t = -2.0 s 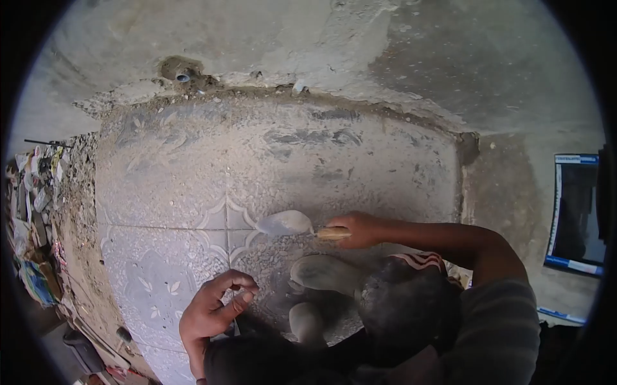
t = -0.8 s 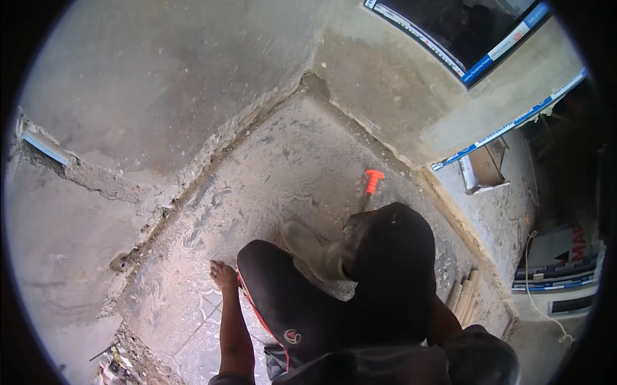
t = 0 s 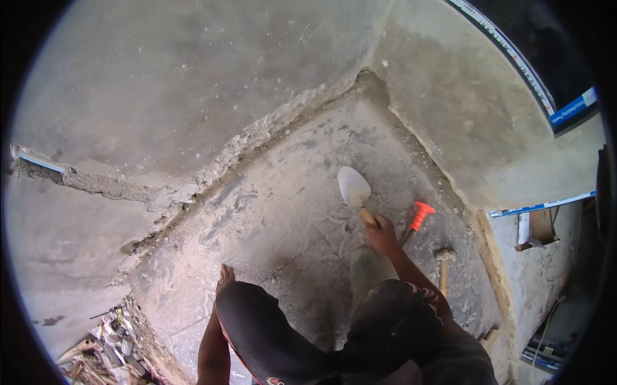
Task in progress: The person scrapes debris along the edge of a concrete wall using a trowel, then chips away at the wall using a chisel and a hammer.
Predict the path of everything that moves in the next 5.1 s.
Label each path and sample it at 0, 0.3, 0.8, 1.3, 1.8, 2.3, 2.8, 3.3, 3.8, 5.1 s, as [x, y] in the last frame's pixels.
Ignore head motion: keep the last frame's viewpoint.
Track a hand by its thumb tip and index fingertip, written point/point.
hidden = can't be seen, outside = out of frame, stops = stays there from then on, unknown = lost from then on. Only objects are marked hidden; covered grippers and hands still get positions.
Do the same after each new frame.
trowel with wooden handle: [359, 197] [375, 120] [371, 105] [374, 109] [327, 165] [399, 168] [472, 244] [472, 247] [434, 220] [424, 172]
chisel with orange hand guard: [417, 221] [417, 221] [417, 221] [417, 221] [417, 221] [417, 221] [417, 221] [408, 197] [315, 180] [307, 157]
left hand: [238, 281]/[229, 267] [250, 288]/[228, 267] [255, 266]/[245, 254] [347, 281]/[351, 272] [333, 261]/[342, 250] [347, 237]/[352, 225] [415, 221]/[406, 198] [422, 194]/[418, 188] [333, 172]/[331, 170] [323, 146]/[321, 144]
right hand: [368, 224]/[368, 223] [379, 134]/[377, 132] [371, 118]/[369, 116] [374, 123]/[376, 123] [351, 183]/[348, 169] [418, 187]/[417, 177] [464, 260]/[465, 260] [462, 266]/[463, 263] [445, 249]/[448, 239] [431, 203]/[436, 191]

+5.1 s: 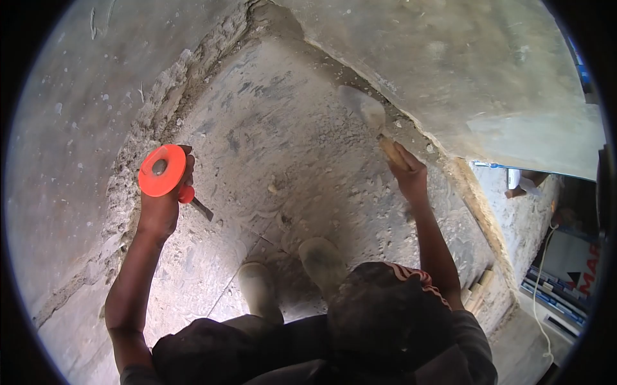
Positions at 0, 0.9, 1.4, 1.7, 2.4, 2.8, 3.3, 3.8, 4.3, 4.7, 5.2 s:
trowel with wooden handle: [372, 121] [269, 214] [255, 211] [324, 190] [344, 206] stops
chisel with orange hand guard: [174, 184] [159, 173] [145, 167] [155, 164] [352, 211] [435, 223] [445, 217] [444, 207] [444, 198] [442, 208] [444, 207]
hammer with wooden handle: [423, 224] [423, 224] [423, 224] [423, 224] [417, 230] [420, 246] [435, 289] [428, 294] [423, 262] [429, 299] [426, 304]
left hand: [187, 161]/[188, 152] [168, 145]/[171, 141] [146, 135]/[151, 125] [160, 130]/[168, 118] [358, 227]/[375, 222] [435, 238]/[456, 243] [448, 226]/[451, 227] [449, 215]/[450, 219] [444, 209]/[450, 208] [447, 215]/[449, 217] [448, 218]/[452, 219]
right hand: [391, 164]/[395, 145] [314, 244]/[307, 222] [298, 242]/[292, 218] [353, 223]/[352, 206] [416, 246]/[427, 237] [412, 252]/[414, 256] [423, 292]/[427, 294] [429, 287]/[439, 287] [424, 270]/[430, 268] [433, 281]/[441, 289] [433, 277]/[440, 285]

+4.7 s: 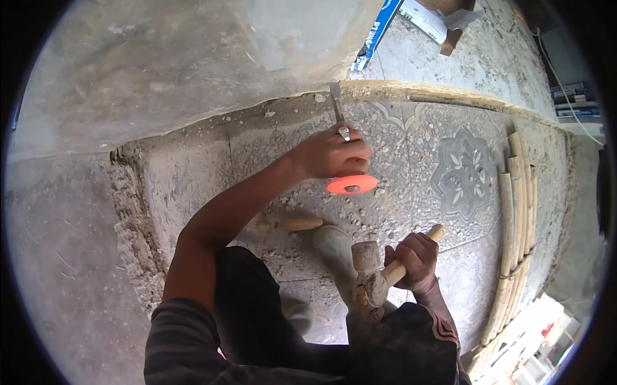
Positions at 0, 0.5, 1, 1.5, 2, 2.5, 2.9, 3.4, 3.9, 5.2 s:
chisel with orange hand guard: [347, 159] [348, 158] [351, 160] [350, 142] [326, 158] [323, 164] [320, 159] [325, 160] [325, 153] [329, 149]
hammer with wooden handle: [389, 275] [379, 289] [391, 278] [373, 224] [388, 264] [349, 248] [360, 289] [347, 240] [371, 268] [361, 211]
left hand: [358, 161]/[356, 165] [361, 164]/[364, 163] [363, 165]/[362, 165] [358, 160]/[363, 143] [340, 160]/[337, 161] [331, 163]/[330, 168] [334, 163]/[332, 164] [336, 166]/[340, 167] [338, 157]/[340, 155] [343, 153]/[342, 147]
right hand: [387, 249]/[398, 255] [376, 250]/[389, 256] [386, 251]/[398, 256] [382, 225]/[385, 222] [378, 249]/[392, 252] [362, 237]/[367, 234] [358, 254]/[365, 259] [362, 235]/[365, 231] [358, 235]/[366, 237] [362, 219]/[374, 221]

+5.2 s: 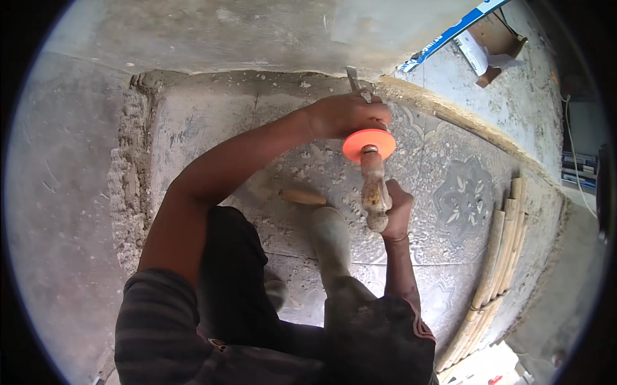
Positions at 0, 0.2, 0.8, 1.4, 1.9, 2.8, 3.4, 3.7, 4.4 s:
chisel with orange hand guard: [364, 128] [365, 127] [373, 122] [377, 117] [375, 120] stops
hammer with wooden handle: [377, 194] [412, 257] [431, 256] [414, 178] [442, 253] [405, 186] [468, 264] [435, 193] [407, 173]
left hand: [375, 136]/[377, 129] [375, 134]/[374, 127] [377, 134]/[385, 126] [386, 131]/[394, 119] [382, 131]/[390, 124] [381, 127]/[388, 118] stops
right hand: [375, 202]/[386, 208] [378, 221]/[385, 225] [390, 222]/[399, 216] [394, 188]/[396, 196] [409, 207]/[414, 225] [397, 188]/[399, 199] [432, 217]/[433, 229] [406, 188]/[407, 194] [396, 181]/[398, 192]

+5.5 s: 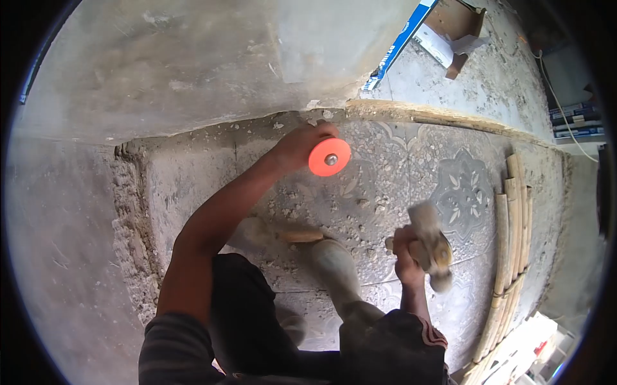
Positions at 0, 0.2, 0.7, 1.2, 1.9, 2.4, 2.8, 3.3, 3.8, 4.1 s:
chisel with orange hand guard: [323, 149] [332, 168] [329, 173] [324, 168] [346, 178] [352, 165] [339, 176] [319, 176] [317, 176] [323, 174]
hammer with wooden handle: [424, 248] [440, 284] [410, 271] [388, 266] [421, 305] [407, 287] [424, 280] [398, 264] [351, 256] [346, 244]
left hand: [333, 157]/[337, 146] [341, 170]/[345, 166] [345, 176]/[342, 173] [337, 172]/[340, 170] [361, 178]/[361, 179] [366, 168]/[370, 164] [347, 178]/[351, 178] [331, 177]/[329, 180] [330, 176]/[338, 177] [333, 175]/[341, 176]
right hand: [395, 229]/[399, 237] [406, 253]/[414, 263] [378, 261]/[390, 258] [368, 249]/[377, 247] [393, 270]/[401, 272] [384, 247]/[385, 252] [390, 253]/[390, 258] [376, 252]/[385, 249] [353, 236]/[362, 245] [352, 231]/[357, 237]

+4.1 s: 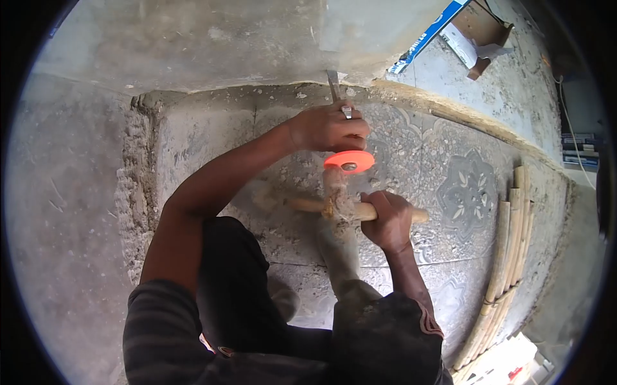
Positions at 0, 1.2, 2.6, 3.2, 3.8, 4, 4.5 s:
chisel with orange hand guard: [344, 140] [347, 131] [362, 119] [362, 117] [359, 113] [362, 109] [358, 120]
hammer with wooden handle: [359, 211] [376, 193] [396, 175] [453, 274] [412, 167] [468, 275] [409, 205]
left hand: [354, 142]/[362, 144] [359, 136]/[367, 136] [366, 128]/[375, 121] [365, 126]/[375, 118] [369, 125]/[380, 112] [365, 118]/[374, 105] [364, 134]/[374, 120]
right hand: [365, 199]/[371, 205] [370, 195]/[379, 199] [384, 195]/[387, 183] [394, 208]/[398, 209] [387, 179]/[394, 184] [420, 203]/[430, 207] [386, 213]/[392, 215]

